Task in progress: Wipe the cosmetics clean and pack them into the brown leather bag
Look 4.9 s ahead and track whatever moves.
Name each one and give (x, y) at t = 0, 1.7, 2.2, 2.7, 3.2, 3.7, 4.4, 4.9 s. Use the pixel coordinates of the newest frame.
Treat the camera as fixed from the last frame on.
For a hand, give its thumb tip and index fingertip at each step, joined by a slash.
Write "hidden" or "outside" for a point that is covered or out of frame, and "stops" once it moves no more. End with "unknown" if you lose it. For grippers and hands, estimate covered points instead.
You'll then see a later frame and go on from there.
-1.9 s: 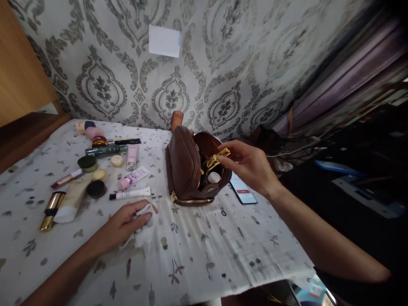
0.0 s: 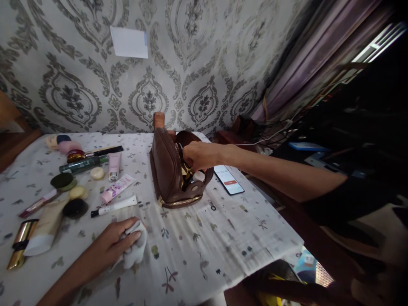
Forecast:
white wipe: (134, 247) (133, 245) (133, 244) (133, 243) (133, 243) (120, 234) (131, 235) (111, 209)
left hand: (141, 230)/(136, 241) (136, 233)/(137, 224) (138, 231)/(139, 224) (142, 231)/(138, 237) (143, 229)/(139, 238) (131, 218)/(128, 220) (139, 224)/(139, 230) (112, 200)/(109, 207)
right hand: (196, 168)/(194, 170) (185, 170)/(174, 166) (181, 175)/(183, 181) (180, 176)/(178, 180) (185, 158)/(183, 164) (201, 155)/(204, 161) (192, 156)/(193, 167) unknown

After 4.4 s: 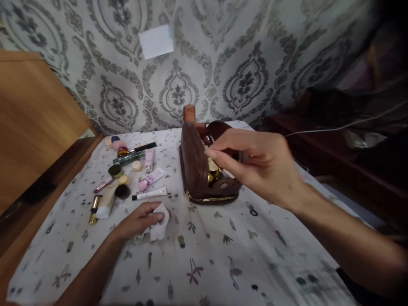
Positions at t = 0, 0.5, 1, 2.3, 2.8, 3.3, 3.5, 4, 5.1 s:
white wipe: (159, 222) (143, 196) (125, 178) (149, 199) (155, 202) (152, 205) (151, 208) (153, 202) hidden
small pale yellow jar: (124, 180) (124, 180) hidden (158, 206) (166, 199) (161, 213) (161, 210) (163, 204) (212, 145)
left hand: (165, 214)/(166, 219) (143, 190)/(142, 195) (131, 178)/(124, 176) (152, 188)/(154, 184) (157, 193)/(165, 188) (156, 192)/(162, 198) (161, 197)/(164, 198) (155, 190)/(164, 191) (189, 187)/(202, 174)

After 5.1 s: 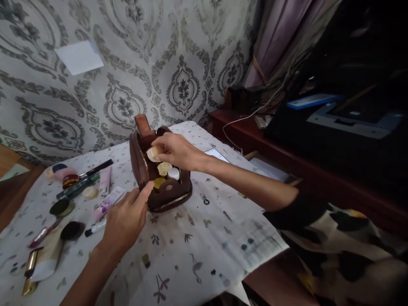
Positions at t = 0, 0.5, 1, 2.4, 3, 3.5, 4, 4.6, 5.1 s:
white wipe: hidden hidden hidden hidden hidden hidden (98, 205) (23, 223) (75, 195)
left hand: (141, 200)/(152, 183) (143, 199)/(152, 183) (143, 199)/(152, 184) (143, 200)/(152, 184) (143, 200)/(152, 183) (132, 204)/(136, 181) (99, 201)/(103, 190) (24, 222)/(29, 209) (73, 200)/(78, 185)
right hand: (156, 157)/(151, 149) (155, 171)/(151, 171) (153, 171)/(157, 175) (154, 173)/(151, 177) unknown

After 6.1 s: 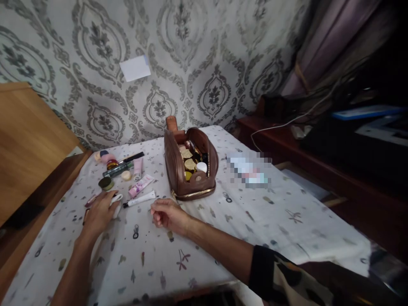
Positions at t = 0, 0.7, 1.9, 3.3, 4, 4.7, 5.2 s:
white wipe: (116, 204) (143, 212) (142, 214) (145, 210) (157, 220) hidden hidden
left hand: (118, 198)/(118, 192) (145, 201)/(142, 211) (144, 201)/(151, 204) (141, 204)/(147, 205) (157, 201)/(164, 198) (177, 184)/(190, 174) (177, 191)/(191, 179)
right hand: (149, 206)/(153, 213) (155, 206)/(146, 216) (149, 216)/(145, 212) (153, 199)/(151, 207) (161, 212)/(156, 204) (204, 188)/(197, 184) (210, 207)/(199, 186)

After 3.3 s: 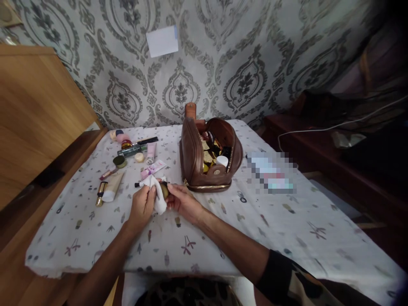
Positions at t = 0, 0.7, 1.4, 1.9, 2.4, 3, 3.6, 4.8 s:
white wipe: (156, 193) (169, 206) hidden hidden hidden (156, 197) (154, 195) (142, 185)
left hand: (154, 187)/(159, 189) (171, 187)/(179, 185) (193, 174)/(209, 165) (191, 181)/(209, 172) (189, 182)/(202, 165) (154, 180)/(159, 176) (149, 178)/(154, 174) (144, 174)/(142, 175)
right hand: (167, 184)/(162, 192) (171, 198)/(166, 190) (222, 183)/(215, 177) (225, 203)/(218, 179) (219, 182)/(213, 169) (177, 198)/(169, 198) (161, 195)/(157, 194) (162, 195)/(157, 195)

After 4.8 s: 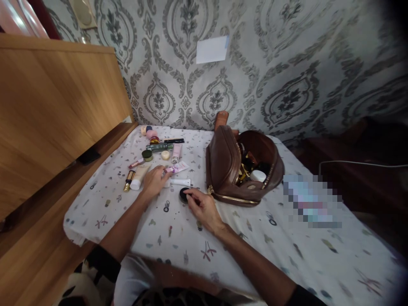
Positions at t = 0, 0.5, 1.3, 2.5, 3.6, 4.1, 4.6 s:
pink and white floral tube: (177, 168) (179, 165) (186, 172) (185, 185) (175, 174) stops
left hand: (170, 172)/(167, 172) (171, 170)/(170, 167) (173, 173)/(173, 169) (177, 183)/(176, 182) (164, 170)/(164, 171) stops
right hand: (187, 196)/(182, 194) (188, 196)/(182, 194) (195, 188)/(193, 186) (199, 188)/(196, 184) (191, 195)/(187, 194) (190, 196)/(186, 195) (184, 202)/(180, 201)

